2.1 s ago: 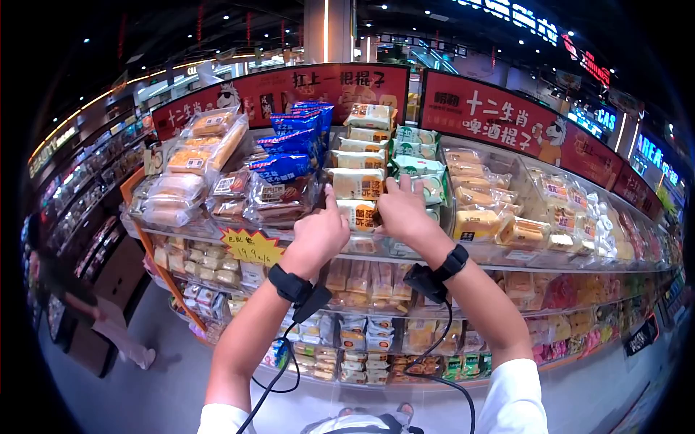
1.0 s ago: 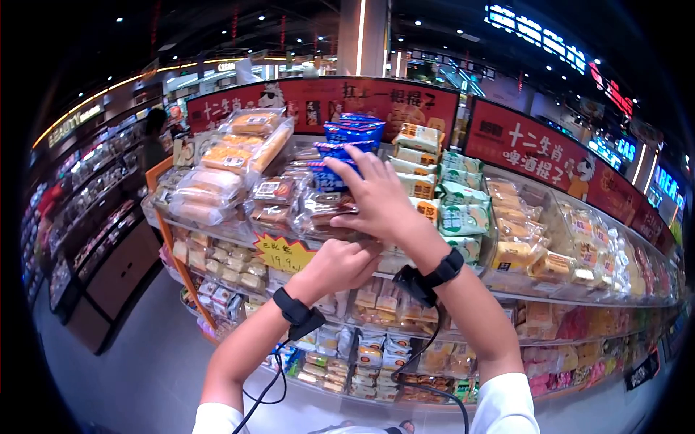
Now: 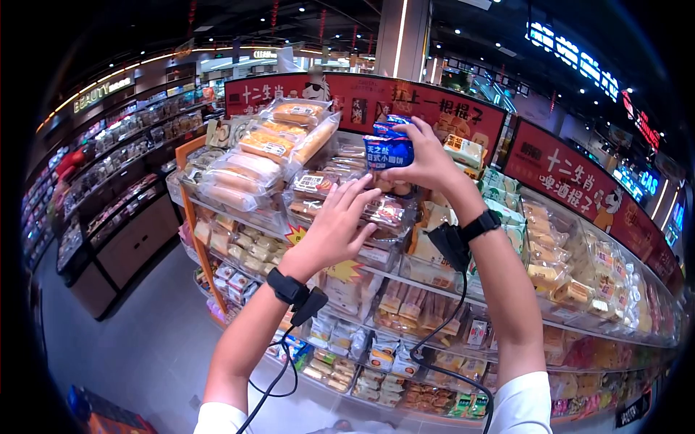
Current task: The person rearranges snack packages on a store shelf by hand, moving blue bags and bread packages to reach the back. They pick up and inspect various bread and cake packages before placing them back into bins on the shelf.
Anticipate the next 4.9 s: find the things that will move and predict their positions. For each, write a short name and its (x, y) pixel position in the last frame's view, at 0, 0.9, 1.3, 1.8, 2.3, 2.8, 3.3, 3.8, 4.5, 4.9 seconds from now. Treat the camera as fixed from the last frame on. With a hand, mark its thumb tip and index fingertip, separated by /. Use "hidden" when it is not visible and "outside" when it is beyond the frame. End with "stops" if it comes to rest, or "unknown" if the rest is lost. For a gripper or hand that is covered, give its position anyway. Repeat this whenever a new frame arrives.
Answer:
blue biscuit bag: (389, 158) (385, 170) (378, 169) (372, 174) (369, 170) (370, 187) (359, 193) stops
brown cake in clear wrapper: (380, 212) (326, 155) (345, 157) (334, 152) (330, 157) stops
left hand: (371, 226)/(378, 192) (316, 167)/(324, 142) (322, 166)/(333, 153) (340, 188)/(343, 163) (353, 195)/(354, 160) (356, 209)/(362, 163) (353, 209)/(350, 166) (360, 219)/(356, 170) stops
right hand: (386, 173)/(400, 126) (387, 184)/(385, 146) (379, 194)/(386, 134) (369, 202)/(382, 135) (367, 196)/(391, 138) (366, 207)/(395, 158) (371, 190)/(398, 154) (391, 146)/(387, 139) (386, 138)/(391, 130) (385, 142)/(400, 142)

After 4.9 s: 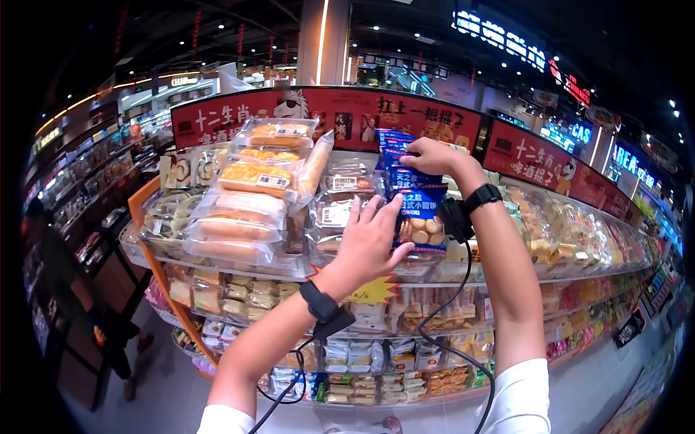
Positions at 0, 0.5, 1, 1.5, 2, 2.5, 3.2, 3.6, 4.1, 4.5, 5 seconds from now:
left hand: (409, 246)/(396, 197) (408, 246)/(394, 197) (410, 244)/(394, 196) (372, 248)/(364, 213) (364, 246)/(357, 220) (358, 247)/(352, 218) (356, 259)/(345, 224) (314, 319)/(305, 297) (304, 386)/(298, 374) (283, 378)/(275, 365) (251, 325)/(252, 309)
right hand: (401, 160)/(407, 157) (392, 159)/(399, 148) (397, 143)/(403, 143) (356, 202)/(356, 190) (376, 206)/(359, 192) (387, 238)/(385, 227) (392, 282)/(380, 261) (395, 334)/(393, 325) (413, 430)/(416, 422) (385, 418)/(390, 408) (285, 332)/(284, 316)

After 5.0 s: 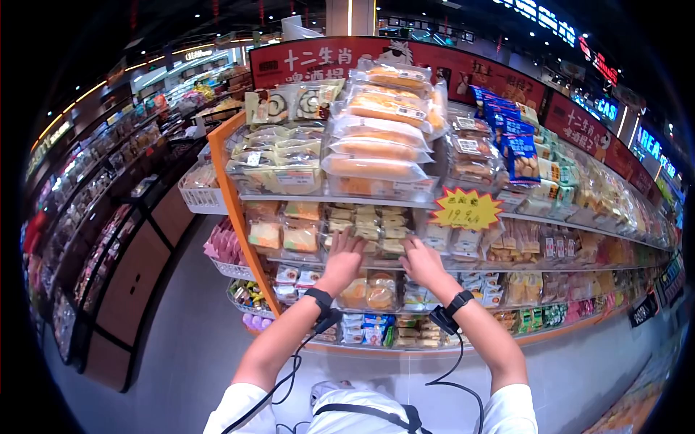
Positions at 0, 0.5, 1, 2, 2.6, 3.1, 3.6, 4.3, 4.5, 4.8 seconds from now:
long bread in frosted wrapper: (380, 130) (380, 130) (380, 130) (380, 130) (380, 130) (385, 115) (384, 114) (368, 125) (367, 122) (370, 117)
long bread in frosted wrapper: (374, 168) (374, 168) (374, 168) (374, 168) (364, 162) (365, 152) (376, 149) stops
left hand: (361, 256)/(364, 239) (354, 248)/(357, 237) (339, 246)/(335, 237) (330, 234)/(329, 221) (335, 165)/(327, 140) (340, 142)/(334, 124) (342, 141)/(336, 130) (349, 139)/(348, 123) (352, 140)/(356, 127) (351, 137)/(352, 110)
right hand: (402, 258)/(402, 242) (403, 247)/(402, 242) (367, 257)/(368, 245) (367, 227)/(369, 221) (398, 175)/(401, 156) (397, 153)/(404, 134) (400, 136)/(405, 125) (381, 124)/(385, 114) (375, 122)/(378, 104) (371, 153)/(375, 105)

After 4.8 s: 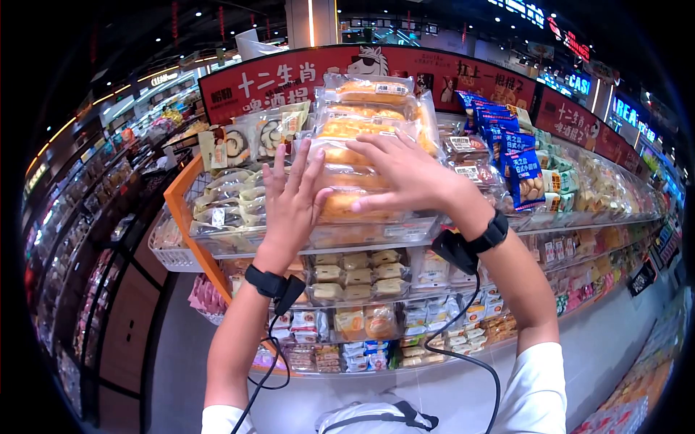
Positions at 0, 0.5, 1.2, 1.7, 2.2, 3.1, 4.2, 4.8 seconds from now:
labelled golden bread package: (358, 129) (358, 129) (353, 128) (355, 129) (462, 156) (422, 195) (425, 182) (421, 197)
long bread in frosted wrapper: (347, 155) (360, 162) (357, 158) (361, 164) (363, 156) (361, 155) (349, 154) (350, 159)
left hand: (327, 186)/(323, 151) (360, 183)/(353, 146) (359, 188)/(354, 153) (360, 192)/(351, 160) (354, 177)/(346, 146) (349, 179)/(341, 148) (359, 179)/(336, 148) (353, 186)/(331, 153)
right hand: (355, 210)/(352, 141) (362, 198)/(352, 151) (375, 149)/(382, 139) (379, 145)/(383, 123) (459, 157)/(488, 141) (419, 203)/(430, 193) (421, 191)/(423, 169) (416, 176)/(426, 159)

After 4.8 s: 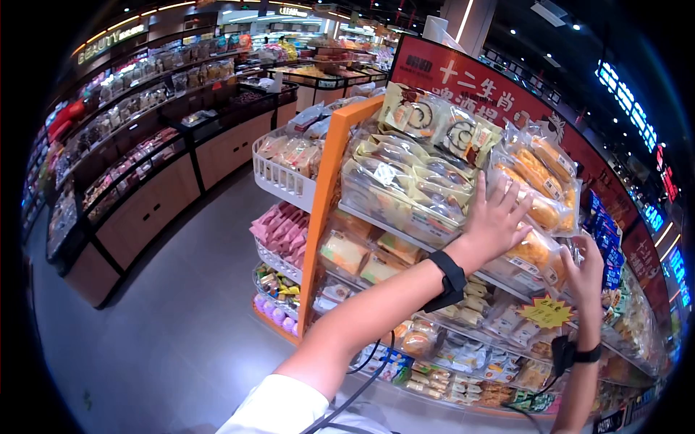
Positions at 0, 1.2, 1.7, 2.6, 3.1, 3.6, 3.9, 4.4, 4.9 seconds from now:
left hand: (527, 229)/(529, 194) (522, 224)/(533, 196) (522, 223)/(533, 197) (526, 226)/(536, 200) (532, 256)/(537, 204) (532, 247)/(540, 207) (538, 236)/(546, 196) (520, 248)/(536, 223) (499, 240)/(519, 212)
right hand: (567, 249)/(576, 240) (546, 284)/(567, 274) (557, 264)/(574, 252) (576, 248)/(577, 243) (547, 212)/(544, 208) (561, 200)/(560, 201) (534, 259)/(548, 230) (527, 261)/(538, 234) (520, 259)/(540, 230)

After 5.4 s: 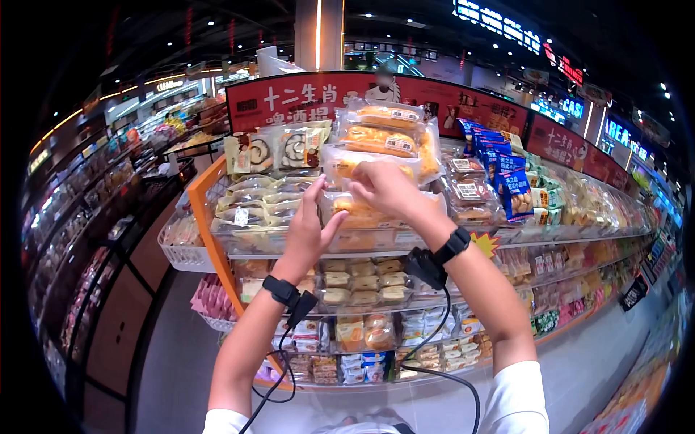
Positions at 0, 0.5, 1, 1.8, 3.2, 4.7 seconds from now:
left hand: (346, 215)/(322, 177) (345, 216)/(323, 173) (342, 216)/(320, 175) (319, 305)/(290, 288) (278, 299)/(264, 275) (341, 365)/(320, 350)
right hand: (352, 183)/(356, 182) (335, 176)/(334, 172) (345, 162)/(352, 150) (374, 308)/(376, 305) (291, 310)/(285, 281) (393, 381)/(393, 380)

